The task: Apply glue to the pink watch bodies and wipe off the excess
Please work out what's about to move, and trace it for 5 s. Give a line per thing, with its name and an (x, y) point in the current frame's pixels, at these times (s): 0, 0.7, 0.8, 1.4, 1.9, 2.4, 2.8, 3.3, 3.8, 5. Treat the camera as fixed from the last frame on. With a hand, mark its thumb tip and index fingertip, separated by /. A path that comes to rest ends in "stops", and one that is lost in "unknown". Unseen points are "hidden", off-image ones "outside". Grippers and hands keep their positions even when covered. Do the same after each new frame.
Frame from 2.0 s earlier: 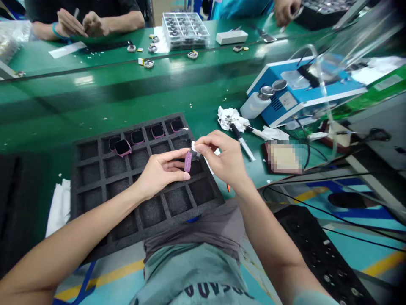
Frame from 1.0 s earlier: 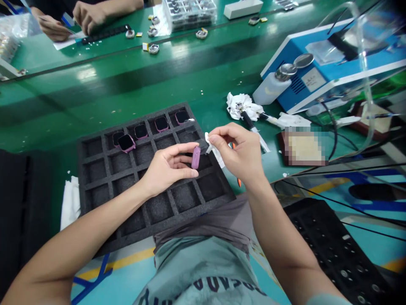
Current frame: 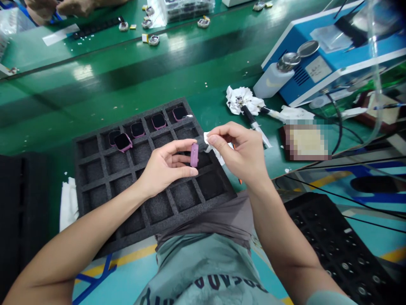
pink watch body: (194, 155) (193, 155) (192, 159) (195, 159) (190, 156) (189, 160) (190, 160) (194, 161) (194, 163) (195, 164)
small crumpled white wipe: (208, 141) (194, 143) (191, 148) (202, 153) (193, 162) (197, 170) (198, 169) (207, 155) (202, 162) (198, 162)
left hand: (200, 177)/(196, 144) (198, 169)/(197, 143) (197, 168)/(196, 143) (200, 171)/(192, 137) (199, 169)/(192, 140) (196, 172)/(194, 141) (196, 173)/(192, 140) (200, 177)/(191, 140) (200, 182)/(197, 153) (200, 176)/(204, 148)
right hand: (209, 139)/(207, 143) (197, 144)/(194, 147) (195, 147)/(192, 150) (205, 145)/(202, 153) (193, 161)/(194, 163) (194, 157)/(198, 162) (192, 155)/(196, 160) (208, 142)/(211, 145) (198, 149)/(201, 153) (196, 158)/(196, 163)

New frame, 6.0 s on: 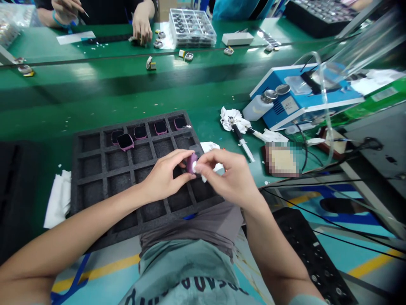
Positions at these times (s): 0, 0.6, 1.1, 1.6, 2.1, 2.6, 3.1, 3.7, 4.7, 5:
small crumpled white wipe: (196, 168) (195, 172) (201, 162) (199, 160) (197, 158) (195, 164) (195, 164) (198, 162) (208, 158) (209, 165)
left hand: (194, 175)/(199, 156) (195, 177)/(199, 157) (197, 183)/(204, 157) (197, 184)/(201, 154) (195, 178)/(192, 146) (193, 182)/(193, 148) (195, 184)/(194, 150) (196, 185)/(198, 148) (198, 177)/(194, 148) (198, 177)/(191, 150)
right hand: (197, 164)/(197, 167) (196, 162)/(195, 165) (199, 151)/(200, 154) (195, 147)/(198, 151) (196, 148)/(199, 151) (190, 152)/(195, 153) (190, 154)/(195, 154) (195, 149)/(198, 151) (207, 150)/(208, 153) (208, 162)/(209, 165)

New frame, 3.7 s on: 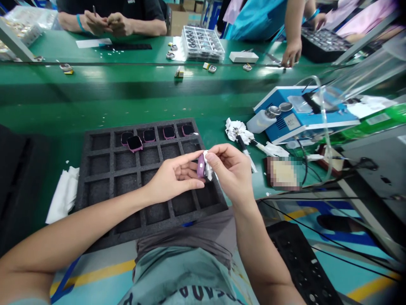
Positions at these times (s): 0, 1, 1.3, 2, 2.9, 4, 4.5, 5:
pink watch body: (201, 166) (203, 166) (203, 165) (208, 178) (203, 168) (177, 142) (183, 148) (188, 153)
small crumpled white wipe: (208, 167) (216, 164) (217, 171) (221, 172) (228, 175) (203, 180) stops
left hand: (205, 189)/(209, 153) (208, 182)/(203, 154) (207, 181)/(201, 155) (208, 192)/(207, 169) (208, 186)/(201, 160) (186, 157)/(175, 132) (178, 163)/(183, 136) (183, 167)/(189, 142)
right hand: (207, 155)/(208, 157) (218, 157)/(217, 160) (218, 168)/(219, 171) (221, 163)/(222, 167) (233, 174)/(232, 178) (205, 140)/(203, 139) (203, 153)/(203, 154) (203, 150)/(208, 152)

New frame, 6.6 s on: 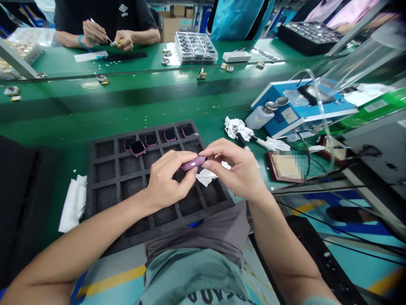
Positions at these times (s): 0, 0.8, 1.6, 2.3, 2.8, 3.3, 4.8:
pink watch body: (193, 163) (189, 154) (148, 150) (75, 161) hidden hidden hidden
pink watch body: (138, 148) (138, 148) (138, 148) (138, 148) (138, 148) (136, 157) (145, 130)
white tissue with black stains: (224, 166) (224, 166) (224, 166) (224, 166) (224, 166) (224, 166) (221, 158)
left hand: (196, 170)/(199, 161) (187, 154)/(192, 149) (143, 148)/(148, 131) (77, 156)/(77, 147) (100, 149)/(100, 144) (141, 167)/(128, 142) (147, 138)/(136, 124)
right hand: (202, 163)/(200, 157) (241, 150)/(239, 153) (238, 158)/(236, 159) (236, 163)/(234, 161) (237, 161)/(233, 161) (236, 161)/(232, 161) (226, 149)/(228, 151)

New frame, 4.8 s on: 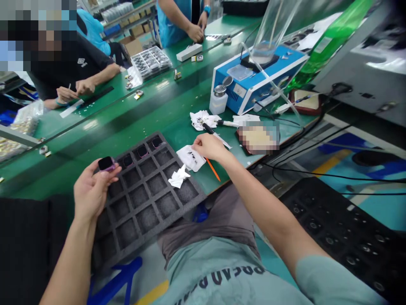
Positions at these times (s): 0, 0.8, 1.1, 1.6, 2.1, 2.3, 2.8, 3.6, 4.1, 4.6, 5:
pink watch body: (106, 164) (155, 158) (159, 161) (169, 171) (171, 170) (172, 170) (173, 170) (155, 157) (160, 167) (167, 174) (170, 175)
white tissue with black stains: (192, 157) (182, 161) (183, 162) (175, 152) (166, 158) (165, 160) (166, 163) (184, 158) (180, 152) (177, 149) (176, 155)
left hand: (113, 168)/(106, 159) (152, 169)/(147, 152) (155, 172)/(149, 155) (159, 184)/(155, 162) (161, 184)/(158, 164) (162, 183)/(158, 165) (164, 184)/(157, 168) (152, 170)/(143, 156) (152, 182)/(146, 161) (156, 189)/(153, 166) (161, 191)/(155, 167)
right hand: (194, 147)/(196, 149) (182, 149)/(185, 154) (182, 156)/(187, 162) (175, 150)/(177, 157) (168, 163)/(166, 166) (168, 165)/(166, 167) (167, 170)/(165, 170) (186, 156)/(187, 159) (181, 147)/(185, 152) (174, 149)/(175, 153) (168, 162)/(170, 165)

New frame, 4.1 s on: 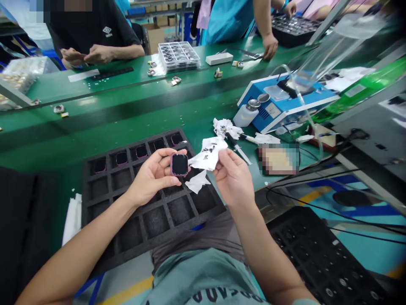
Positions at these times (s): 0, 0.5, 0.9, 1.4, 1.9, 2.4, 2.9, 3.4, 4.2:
pink watch body: (180, 164) (186, 173) (188, 174) (185, 173) (185, 175) (184, 179) (186, 184) (166, 157) (173, 154)
white tissue with black stains: (209, 153) (207, 150) (205, 156) (200, 157) (193, 157) (192, 161) (185, 167) (209, 162) (222, 162)
left hand: (183, 181)/(176, 155) (187, 190)/(184, 162) (190, 194)/(185, 164) (190, 193)/(183, 163) (191, 195)/(185, 167) (189, 191)/(186, 171) (188, 184)/(183, 175) (166, 154)/(165, 154) (173, 155)/(171, 152)
right hand: (220, 149)/(219, 155) (212, 150)/(208, 153) (203, 162)/(202, 165) (198, 168)/(196, 170) (200, 166)/(197, 168) (199, 171)/(199, 172) (196, 168)/(196, 171) (215, 158)/(216, 161) (233, 156)/(232, 159)

